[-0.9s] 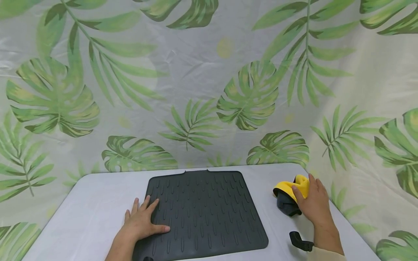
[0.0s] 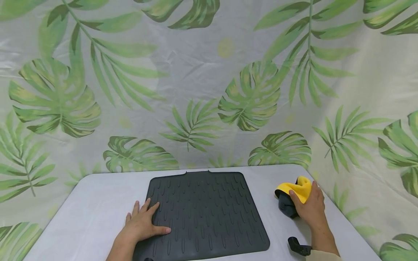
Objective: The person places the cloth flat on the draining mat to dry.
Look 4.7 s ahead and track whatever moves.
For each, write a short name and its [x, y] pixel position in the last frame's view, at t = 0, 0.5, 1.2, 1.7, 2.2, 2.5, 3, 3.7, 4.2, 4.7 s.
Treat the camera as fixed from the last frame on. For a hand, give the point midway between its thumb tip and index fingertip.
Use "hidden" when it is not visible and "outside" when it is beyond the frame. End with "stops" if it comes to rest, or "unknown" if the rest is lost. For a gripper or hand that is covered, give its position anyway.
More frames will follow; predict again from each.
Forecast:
yellow and dark gray cloth: [293, 195] [290, 194] [288, 193] [282, 192] [287, 187] [289, 181] [287, 175] [271, 172] [259, 174] [247, 177]
right hand: [305, 186] [294, 189] [290, 195] [290, 195] [297, 189] [298, 184] [296, 178] [280, 176] [268, 178] [256, 180]

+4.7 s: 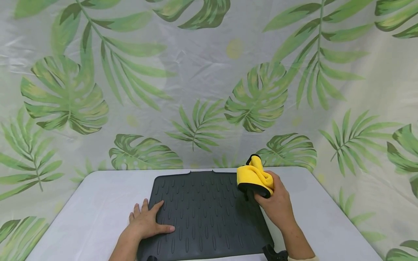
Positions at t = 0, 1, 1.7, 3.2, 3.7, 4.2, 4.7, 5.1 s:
yellow and dark gray cloth: [255, 178] [239, 183] [225, 193] [215, 201] [211, 204] stops
right hand: [262, 182] [246, 186] [232, 194] [224, 198] [225, 199] [217, 209] [218, 206] [225, 198]

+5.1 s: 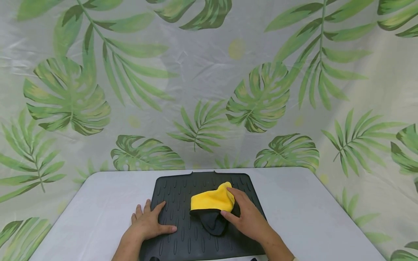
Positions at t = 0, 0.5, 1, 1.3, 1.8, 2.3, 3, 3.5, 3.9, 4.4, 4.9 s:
left hand: [173, 214] [174, 211] [182, 207] [193, 213] [193, 209] [189, 201] [180, 208] [169, 195] [170, 205] [172, 209] [178, 201]
right hand: [227, 199] [239, 194] [236, 209] [229, 219] [232, 211] [239, 205] [246, 201] [253, 195] [253, 206] [252, 210] [244, 195]

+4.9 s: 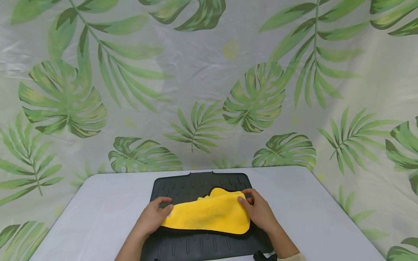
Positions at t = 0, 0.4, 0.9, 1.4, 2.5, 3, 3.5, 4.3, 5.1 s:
left hand: [176, 202] [181, 204] [173, 197] [178, 207] [173, 200] [174, 204] [176, 195] [173, 186] [168, 225]
right hand: [242, 194] [243, 191] [245, 197] [240, 208] [243, 196] [245, 200] [243, 193] [237, 179] [244, 215]

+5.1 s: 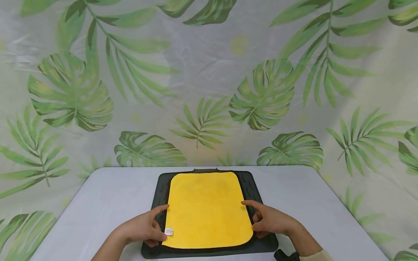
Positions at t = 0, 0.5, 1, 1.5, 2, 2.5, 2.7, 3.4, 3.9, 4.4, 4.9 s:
left hand: [172, 220] [178, 185] [180, 181] [177, 191] [172, 227] [171, 229] [171, 229] [169, 230] [170, 227] [175, 226] [177, 229]
right hand: [248, 214] [239, 186] [239, 177] [241, 189] [247, 216] [249, 221] [249, 222] [244, 225] stops

